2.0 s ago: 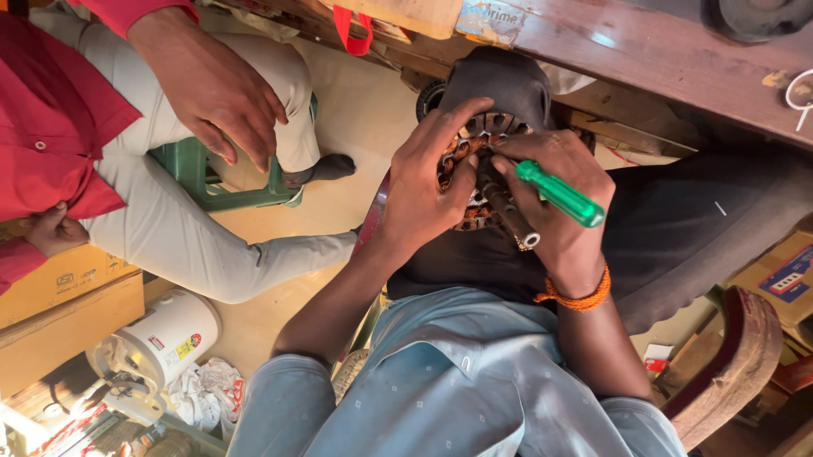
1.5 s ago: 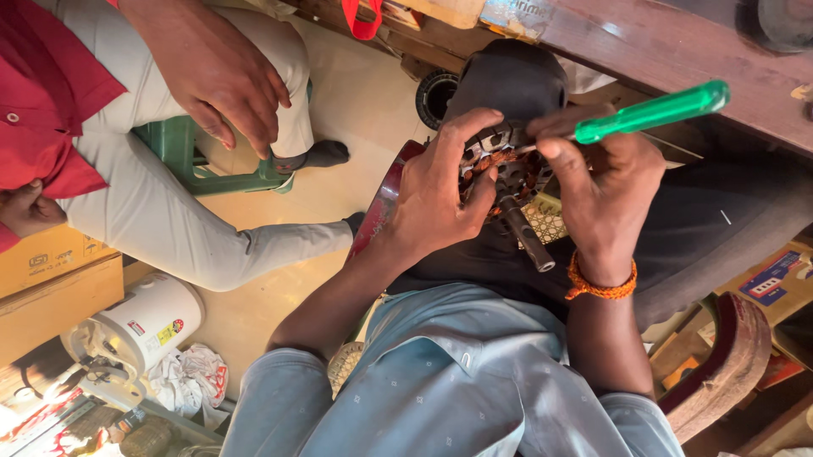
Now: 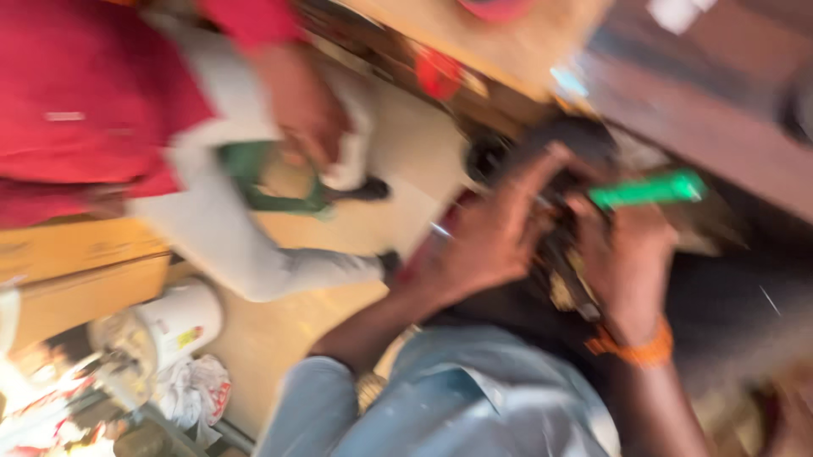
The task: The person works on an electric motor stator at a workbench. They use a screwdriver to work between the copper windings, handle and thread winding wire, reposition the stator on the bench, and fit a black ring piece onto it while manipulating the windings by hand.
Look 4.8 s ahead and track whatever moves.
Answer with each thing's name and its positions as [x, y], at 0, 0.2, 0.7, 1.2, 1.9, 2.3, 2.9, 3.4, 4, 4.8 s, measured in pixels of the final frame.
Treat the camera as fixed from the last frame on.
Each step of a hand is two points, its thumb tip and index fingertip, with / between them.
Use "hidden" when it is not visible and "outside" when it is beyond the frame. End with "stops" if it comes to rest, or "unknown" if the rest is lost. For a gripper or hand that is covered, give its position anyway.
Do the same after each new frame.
round stator with copper windings: [549, 241] [552, 224] [563, 236] [577, 216] [542, 226] [537, 217] [539, 212] [550, 201] [556, 209] [547, 205]
green-handled screwdriver: [620, 196] [619, 181] [748, 266] [724, 233] [672, 247] [665, 185] [678, 181] [691, 175] [648, 224] [681, 204]
left hand: [544, 223]/[557, 149] [545, 221]/[550, 136] [564, 238]/[637, 192] [567, 214]/[705, 190] [537, 216]/[661, 192] [539, 205]/[655, 158] [545, 198]/[670, 149] [552, 191]/[666, 149] [563, 197]/[672, 130] [557, 217]/[635, 144]
right hand: [571, 197]/[578, 167] [576, 194]/[578, 179] [685, 251]/[669, 246] [666, 220]/[657, 224] [610, 226]/[606, 235] [600, 186]/[612, 193] [599, 185]/[613, 199] [598, 181]/[614, 194] [590, 193]/[599, 204] [617, 199]/[619, 206]

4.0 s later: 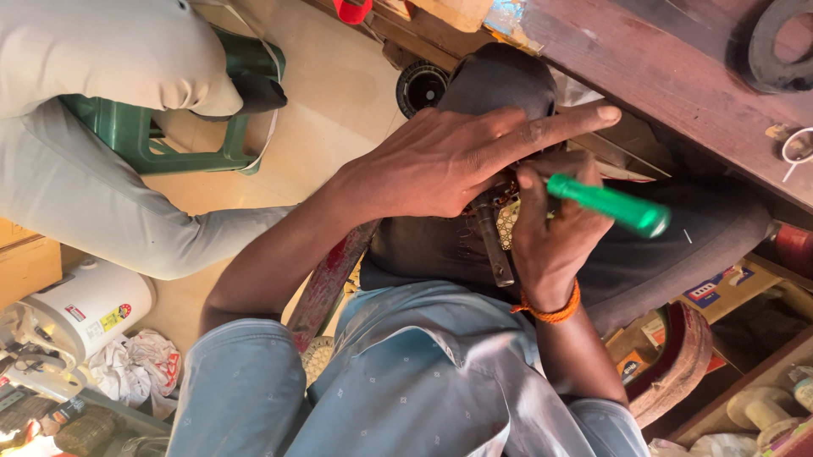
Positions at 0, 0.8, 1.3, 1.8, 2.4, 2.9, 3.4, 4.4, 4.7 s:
round stator with copper windings: [489, 188] [480, 183] [485, 181] [465, 173] [473, 186] [484, 186] [471, 185] [463, 181] [470, 188]
green-handled screwdriver: [578, 193] [609, 168] [592, 199] [602, 188] [584, 181] [571, 194] [581, 172] [596, 190] [590, 189]
left hand: [496, 168]/[606, 107] [491, 189]/[568, 119] [492, 181]/[547, 106] [469, 176]/[490, 105] [482, 204]/[526, 135] [500, 192]/[549, 103] [490, 201]/[518, 111] [481, 195]/[505, 117] [485, 197]/[515, 143]
right hand: [523, 162]/[532, 172] [549, 165]/[551, 169] [538, 167]/[542, 170] [547, 174]/[543, 182] [519, 171]/[529, 173] [520, 178]/[526, 178] [513, 168]/[522, 170] [538, 178]/[537, 176] [531, 181]/[530, 182]

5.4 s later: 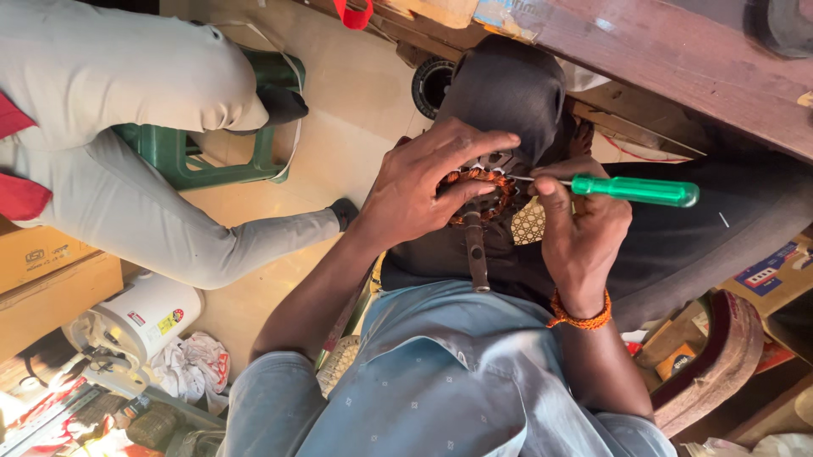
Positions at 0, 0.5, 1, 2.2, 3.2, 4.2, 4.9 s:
round stator with copper windings: [475, 188] [466, 182] [454, 182] [475, 179] [495, 82] [494, 111] [502, 98]
green-handled screwdriver: [600, 187] [607, 195] [592, 196] [653, 125] [583, 165] [611, 206] [685, 145]
left hand: [495, 187]/[513, 134] [476, 182]/[475, 136] [468, 187]/[459, 125] [497, 181]/[503, 111] [480, 61]/[460, 20] [428, 56]/[453, 32] [471, 58]/[474, 15]
right hand: [538, 173]/[543, 179] [552, 181]/[549, 176] [523, 182]/[531, 181] [615, 144]/[612, 133] [550, 159]/[558, 142] [625, 210]/[620, 168] [669, 152]/[652, 140]

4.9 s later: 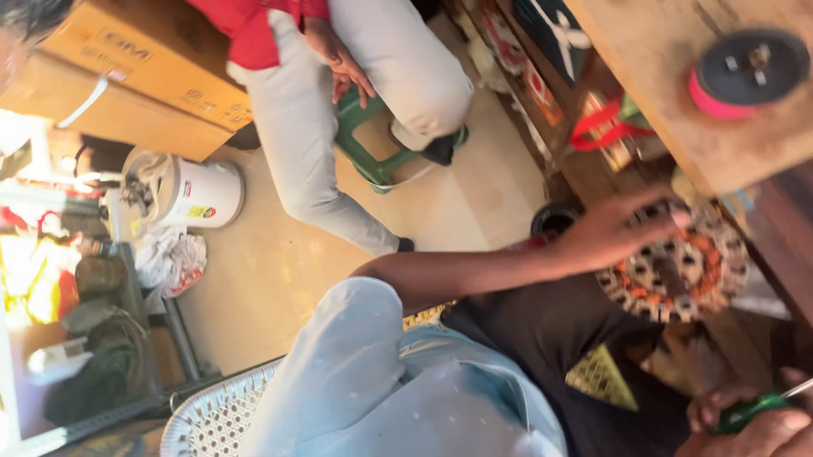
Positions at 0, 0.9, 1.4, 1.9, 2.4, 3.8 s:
round stator with copper windings: [671, 260] [670, 258] [669, 264] [635, 272] [635, 265] outside
green-handled screwdriver: [766, 404] [679, 334] [768, 417] outside outside outside
left hand: [680, 220]/[685, 201] [683, 215]/[677, 183] [695, 218]/[697, 198] [642, 216]/[641, 223] [642, 208]/[642, 214] [767, 391]/[798, 382]
right hand: [779, 386]/[760, 372] [706, 327]/[692, 310] [695, 341]/[686, 329] outside outside outside

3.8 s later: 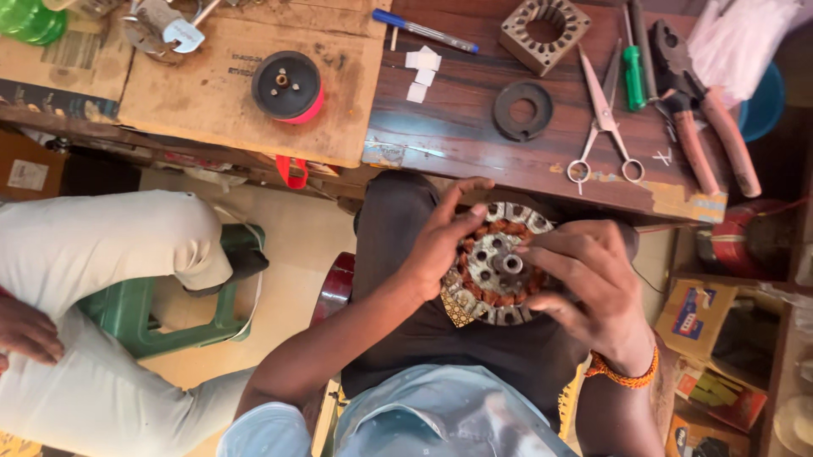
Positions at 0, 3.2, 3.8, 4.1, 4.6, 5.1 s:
round stator with copper windings: [499, 263] [548, 75] [548, 75] [531, 81] [525, 94] [519, 103]
right hand: [521, 303]/[529, 250] [680, 213]/[665, 207] [598, 238]/[588, 230] [599, 248]/[590, 239] [605, 271]/[596, 260] [599, 270]/[588, 262]

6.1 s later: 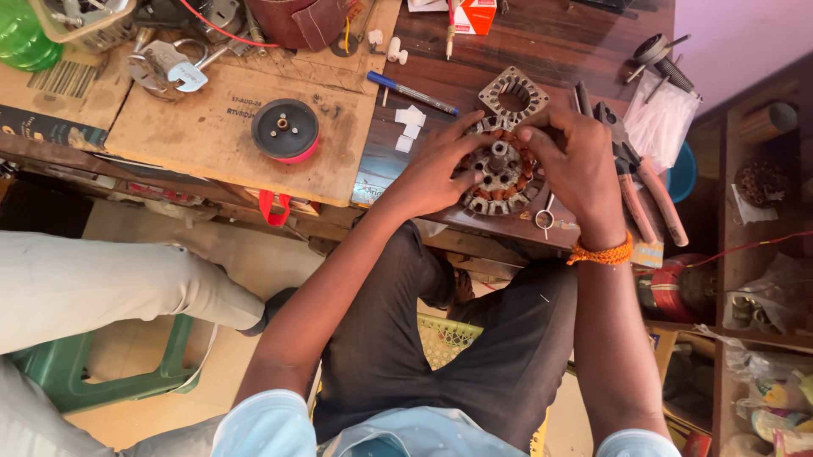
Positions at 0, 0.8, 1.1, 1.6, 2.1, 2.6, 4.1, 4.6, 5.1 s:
thin copper wire strand: hidden hidden hidden [495, 212] hidden hidden [474, 255] [472, 264] [471, 262]
left hand: [480, 181]/[493, 135] [480, 187]/[472, 179] [492, 203]/[493, 196] [460, 200]/[471, 200] [479, 214]/[495, 208] [378, 258]/[409, 253] [455, 262]/[458, 227] [466, 223]/[480, 215] [464, 209]/[477, 206]
right hand: [526, 134]/[525, 130] [546, 166]/[540, 160] [499, 216]/[506, 193] [501, 241]/[506, 236] [504, 244]/[509, 238] [500, 246]/[504, 242] [468, 292]/[450, 285] [479, 288]/[467, 281] [482, 295]/[468, 288]

